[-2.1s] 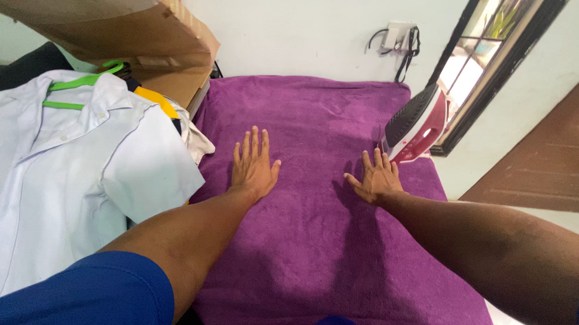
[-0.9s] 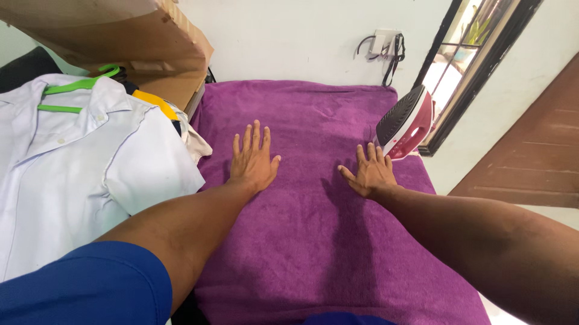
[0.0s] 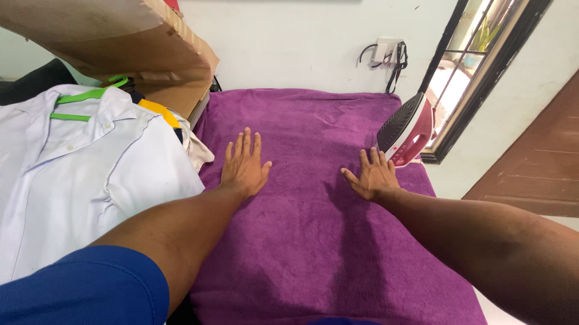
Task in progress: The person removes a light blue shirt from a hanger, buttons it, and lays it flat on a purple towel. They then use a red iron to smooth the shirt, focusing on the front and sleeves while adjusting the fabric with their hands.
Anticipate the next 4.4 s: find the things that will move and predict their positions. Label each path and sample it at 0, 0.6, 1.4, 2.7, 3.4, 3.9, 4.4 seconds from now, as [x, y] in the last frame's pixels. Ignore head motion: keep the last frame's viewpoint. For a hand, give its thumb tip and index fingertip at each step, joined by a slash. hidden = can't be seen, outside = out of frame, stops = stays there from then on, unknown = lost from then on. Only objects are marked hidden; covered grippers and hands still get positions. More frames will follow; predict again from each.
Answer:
light blue button-up shirt: [63, 199] [63, 199] [63, 199] [51, 215] [38, 199] [84, 191] [244, 209]
green plastic hanger: [89, 95] [89, 95] [89, 95] [85, 101] [60, 63] [131, 41] [292, 57]
left hand: [270, 162]/[256, 133] [250, 156]/[231, 129] [159, 127]/[138, 105] [86, 143]/[68, 132] [61, 124]/[13, 93] [100, 89]/[80, 75] [254, 105]/[243, 89]
right hand: [343, 170]/[364, 149] [330, 166]/[348, 146] [229, 121]/[251, 104] [138, 125]/[151, 125] [140, 102]/[135, 102] [214, 89]/[212, 90] [374, 111]/[373, 110]

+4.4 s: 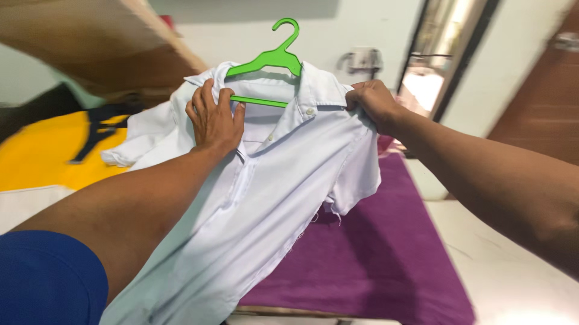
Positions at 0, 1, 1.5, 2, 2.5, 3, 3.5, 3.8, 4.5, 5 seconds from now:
light blue button-up shirt: [242, 197] [277, 222] [264, 215] [275, 212] [277, 230] [282, 235] [282, 237] [283, 235] [286, 241] [284, 234]
green plastic hanger: [274, 63] [268, 95] [259, 120] [270, 133] [271, 154] stops
left hand: [243, 108]/[232, 94] [234, 137]/[224, 129] [231, 153]/[222, 149] [245, 153]/[234, 151] [253, 191]/[244, 186] [271, 201]/[262, 202] [266, 198]/[266, 197] [273, 184]/[271, 183] [274, 205]/[278, 204] [269, 204]/[272, 203]
right hand: [351, 106]/[350, 105] [339, 114]/[340, 105] [321, 130]/[327, 132] [319, 140]/[331, 134] [315, 176]/[317, 167] [345, 174]/[351, 162] [353, 158]/[359, 163] [373, 158]/[384, 169] [327, 188]/[331, 179] [288, 192]/[296, 194]

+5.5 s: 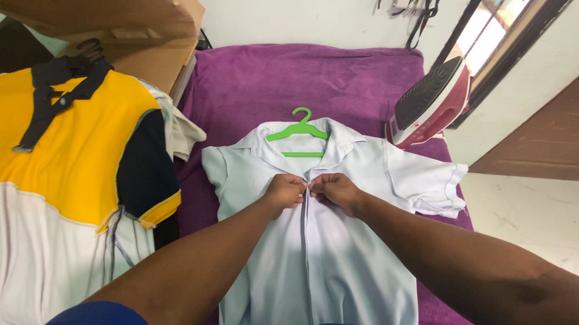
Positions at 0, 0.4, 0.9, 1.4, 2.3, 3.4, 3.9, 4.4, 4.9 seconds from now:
light blue button-up shirt: [312, 235] [313, 231] [315, 234] [316, 241] [314, 249] [314, 259] [316, 256] [317, 260] [317, 253]
left hand: [305, 185]/[304, 185] [305, 184]/[307, 186] [307, 182]/[307, 184] [308, 186]/[307, 186] [300, 196]/[299, 196] [307, 233]/[302, 237] [309, 231]/[308, 235] [315, 240]/[302, 255] [294, 235]/[299, 241]
right hand: [313, 187]/[311, 189] [315, 183]/[315, 187] [312, 184]/[317, 186] [315, 185]/[317, 188] [305, 225]/[324, 235] [317, 237]/[322, 241] [320, 235]/[318, 237] [322, 248]/[338, 265] [352, 253]/[356, 255]

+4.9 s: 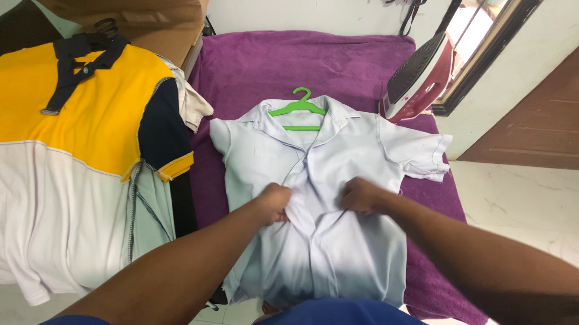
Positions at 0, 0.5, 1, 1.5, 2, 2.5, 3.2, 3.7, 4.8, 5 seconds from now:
left hand: [292, 191]/[296, 197] [289, 159]/[294, 163] [315, 177]/[315, 176] [316, 179]/[316, 179] [318, 180]/[316, 183] [318, 177]/[317, 179] [314, 172]/[315, 177] [307, 172]/[308, 175] [320, 166]/[313, 173] [325, 175]/[319, 174]
right hand: [343, 205]/[346, 208] [308, 211]/[334, 217] [319, 176]/[321, 181] [319, 174]/[323, 178] [321, 176]/[322, 179] [323, 179]/[328, 184] [321, 174]/[325, 179] [320, 179]/[322, 180] [328, 181]/[333, 188] [331, 177]/[336, 185]

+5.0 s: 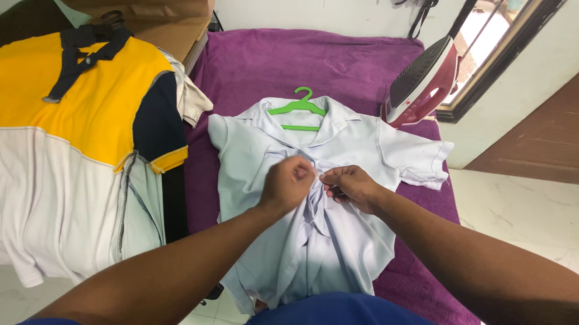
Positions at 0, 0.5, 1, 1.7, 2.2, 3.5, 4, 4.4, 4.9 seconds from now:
green plastic hanger: [301, 107] [301, 107] [301, 107] [301, 107] [301, 107] [301, 107] [299, 108] [307, 106] [315, 113]
left hand: [314, 175]/[309, 173] [315, 180]/[314, 177] [314, 181]/[309, 186] [314, 178]/[312, 183] [310, 172]/[310, 176] [248, 137]/[247, 124] [227, 166]/[212, 154] [230, 163]/[216, 143] [233, 116]/[227, 114]
right hand: [321, 177]/[325, 185] [322, 177]/[320, 184] [323, 176]/[325, 179] [319, 177]/[320, 183] [316, 180]/[320, 174] [360, 141]/[363, 139] [307, 143]/[306, 127] [323, 129]/[320, 123] [333, 137]/[333, 130]

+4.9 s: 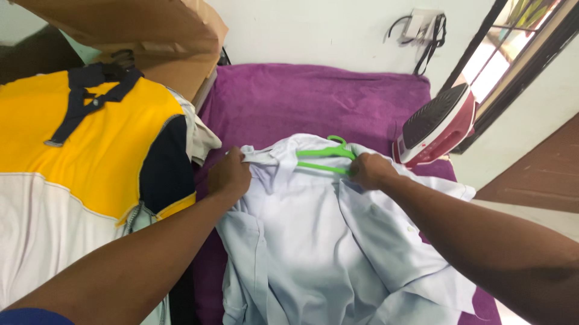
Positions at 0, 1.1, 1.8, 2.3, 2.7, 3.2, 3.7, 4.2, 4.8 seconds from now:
green plastic hanger: [332, 153] [348, 67] [359, 80] [327, 75] [272, 96] [178, 98] [79, 97] [66, 92] [78, 83]
left hand: [248, 161]/[242, 158] [240, 168]/[224, 163] [279, 150]/[283, 160] [236, 128]/[240, 132] [171, 117]/[176, 123] [55, 110]/[65, 118] outside [51, 121]/[51, 118] [78, 111]/[53, 103]
right hand: [352, 179]/[351, 171] [368, 104]/[365, 111] [360, 114]/[354, 115] [350, 101]/[344, 107] [365, 94]/[361, 103] [279, 117]/[275, 132] [183, 121]/[187, 129] [169, 111]/[171, 110] [237, 127]/[240, 135]

